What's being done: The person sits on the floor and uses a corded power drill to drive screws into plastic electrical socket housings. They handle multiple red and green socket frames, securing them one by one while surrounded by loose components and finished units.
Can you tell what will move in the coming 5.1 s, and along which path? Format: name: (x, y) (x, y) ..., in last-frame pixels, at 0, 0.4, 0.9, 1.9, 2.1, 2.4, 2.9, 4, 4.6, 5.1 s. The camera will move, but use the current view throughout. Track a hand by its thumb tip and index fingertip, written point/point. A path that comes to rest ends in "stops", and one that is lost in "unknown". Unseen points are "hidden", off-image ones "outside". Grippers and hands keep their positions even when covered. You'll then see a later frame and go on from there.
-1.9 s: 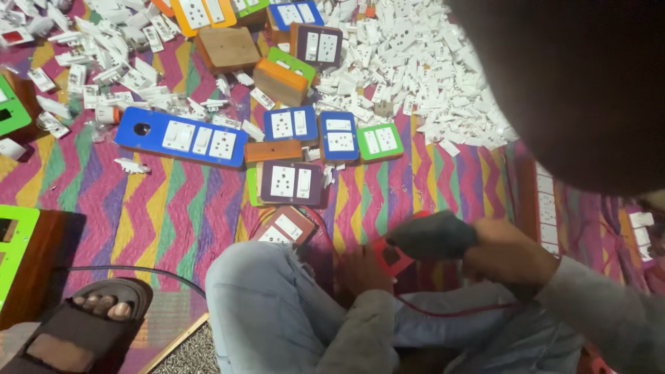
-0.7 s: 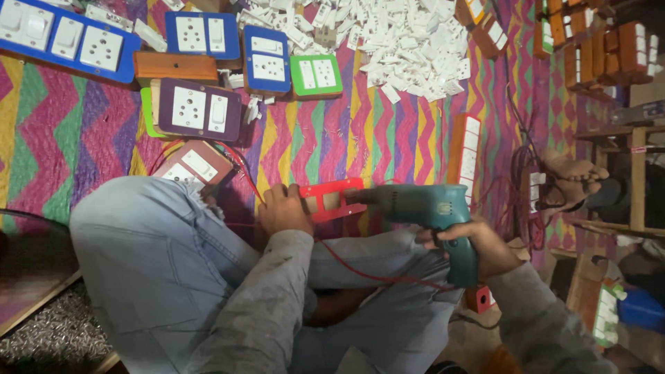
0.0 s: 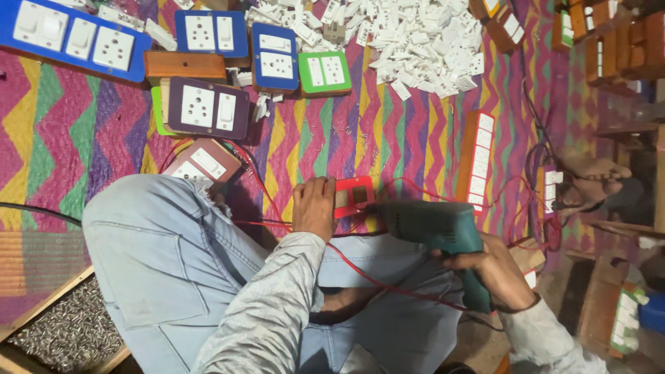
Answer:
teal corded power drill: (436, 229) (436, 231) (434, 229) (430, 229) (429, 228) (429, 228) (419, 219) (430, 228) (426, 199) (425, 199)
left hand: (335, 215)/(335, 174) (334, 214)/(335, 174) (334, 211)/(335, 174) (333, 210)/(334, 175) (332, 210)/(333, 175) (332, 210)/(334, 176) (330, 202)/(334, 175) (333, 207)/(335, 181) stops
right hand: (454, 262)/(440, 246) (454, 266)/(442, 251) (453, 265)/(443, 250) (451, 268)/(442, 257) (450, 267)/(441, 253) (452, 266)/(441, 253) (438, 254)/(439, 247) (448, 263)/(438, 251) (438, 233)/(432, 220) (437, 235)/(431, 222)

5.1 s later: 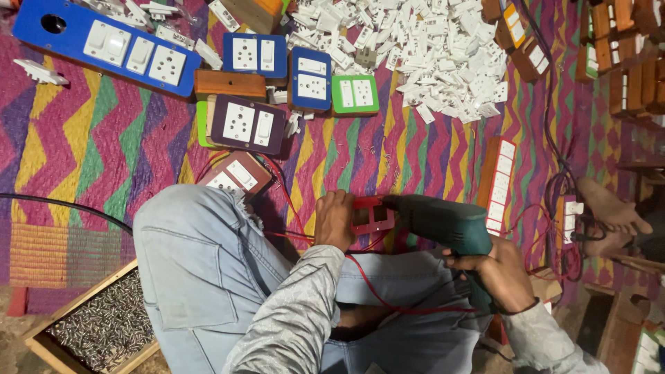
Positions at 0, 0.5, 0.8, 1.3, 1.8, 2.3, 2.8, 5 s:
red-faced wooden socket box: (364, 215) (364, 215) (364, 214) (365, 214) (367, 216) (370, 216) (370, 214) outside
left hand: (353, 226)/(357, 199) (353, 229)/(358, 200) (352, 227)/(357, 200) (352, 224)/(357, 199) (355, 224)/(359, 199) (362, 233)/(362, 197) (358, 233)/(359, 199) outside
right hand: (458, 260)/(452, 247) (459, 262)/(452, 249) (462, 257)/(452, 246) (463, 247)/(466, 250) (459, 254)/(469, 251) (451, 258)/(466, 239) (458, 243)/(480, 231) unknown

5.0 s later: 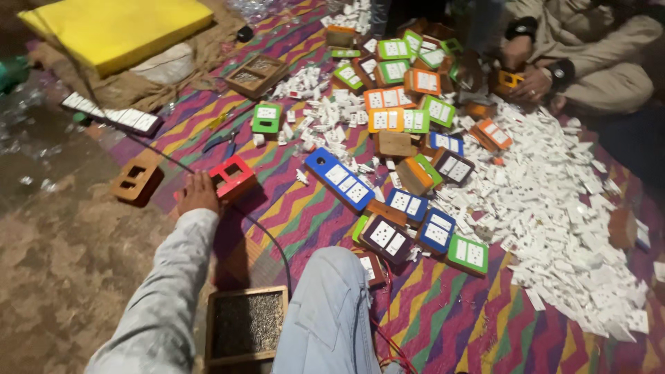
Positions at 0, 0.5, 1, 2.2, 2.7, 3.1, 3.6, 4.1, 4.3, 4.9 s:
red-faced wooden socket box: (231, 179) hidden hidden hidden hidden hidden (271, 191) stops
lime green three-slot socket box: hidden hidden hidden hidden hidden outside outside (458, 287) (465, 288) (472, 294)
darker green three-slot socket box: hidden hidden hidden hidden hidden hidden outside (480, 260) stops
left hand: (233, 200)/(205, 161) outside/(560, 357) outside unknown

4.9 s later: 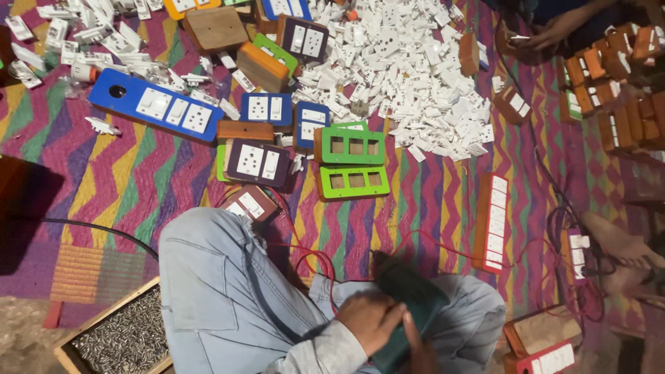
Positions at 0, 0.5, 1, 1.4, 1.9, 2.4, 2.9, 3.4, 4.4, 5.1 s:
teal corded power drill: (412, 296) (407, 282) (427, 267) (430, 265) (409, 290) (443, 281) (429, 281) (420, 277) (417, 270) (407, 264)
lime green three-slot socket box: (353, 182) (355, 179) (356, 180) (356, 179) (358, 188) (360, 233) stops
left hand: (409, 312)/(397, 310) (339, 203)/(321, 165) (338, 201)/(323, 166) (335, 198)/(321, 163) (327, 206)/(325, 171) (331, 249)/(332, 219) (333, 250)/(335, 234) (336, 237)/(334, 232) (345, 237)/(332, 228) (344, 231)/(333, 227)
right hand: (397, 307)/(398, 301) (400, 314)/(408, 306) (435, 294)/(455, 283) (438, 286)/(467, 271) (411, 330)/(416, 313) (452, 307)/(447, 308) (439, 317)/(430, 310) (433, 316)/(424, 309) (454, 319)/(454, 322) (434, 307)/(428, 301)

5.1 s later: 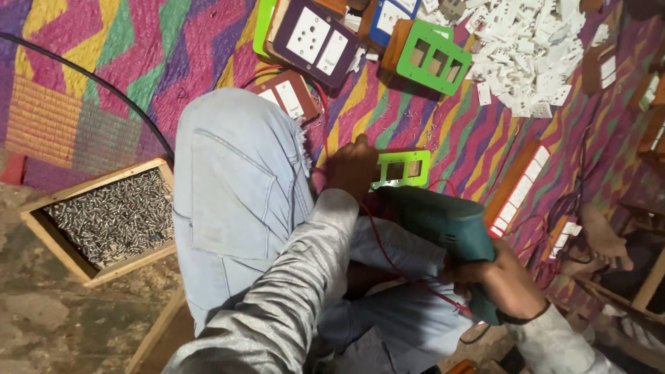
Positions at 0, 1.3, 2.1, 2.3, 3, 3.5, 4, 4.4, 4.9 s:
teal corded power drill: (445, 222) (464, 187) (466, 187) (466, 187) (462, 187) (454, 184) (461, 186) (445, 164) (481, 211)
left hand: (378, 161)/(367, 153) (357, 144)/(363, 138) (357, 143)/(362, 135) (358, 140)/(362, 134) (358, 142)/(362, 136) (363, 155)/(363, 146) (371, 158)/(366, 147) (359, 163)/(359, 151) (380, 166)/(378, 155)
right hand: (460, 273)/(454, 265) (474, 230)/(459, 217) (478, 230)/(461, 218) (477, 231)/(460, 220) (473, 234)/(458, 222) (470, 232)/(460, 227) (475, 238)/(469, 236) (462, 204)/(448, 192) (487, 265)/(475, 251)

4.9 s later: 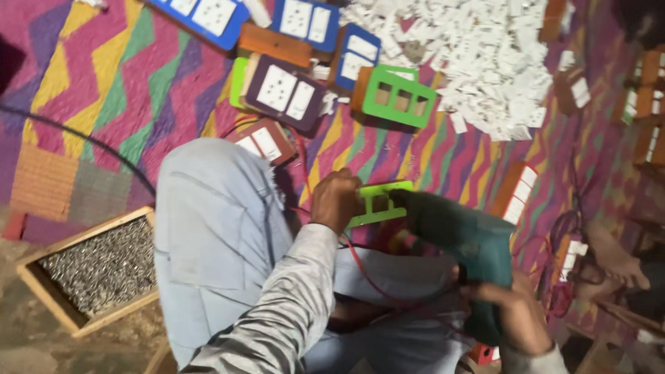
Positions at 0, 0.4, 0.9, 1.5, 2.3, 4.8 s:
teal corded power drill: (462, 234) (423, 283) (403, 270) (403, 272) (436, 216) hidden
left hand: (362, 197)/(359, 187) (354, 196)/(352, 192) (355, 193)/(358, 186) (353, 189)/(354, 178) (347, 198)/(341, 190) (361, 180)/(358, 173)
right hand: (474, 289)/(463, 275) (423, 328)/(424, 323) (399, 312)/(395, 306) (397, 310)/(394, 302) (452, 262)/(438, 248) unknown

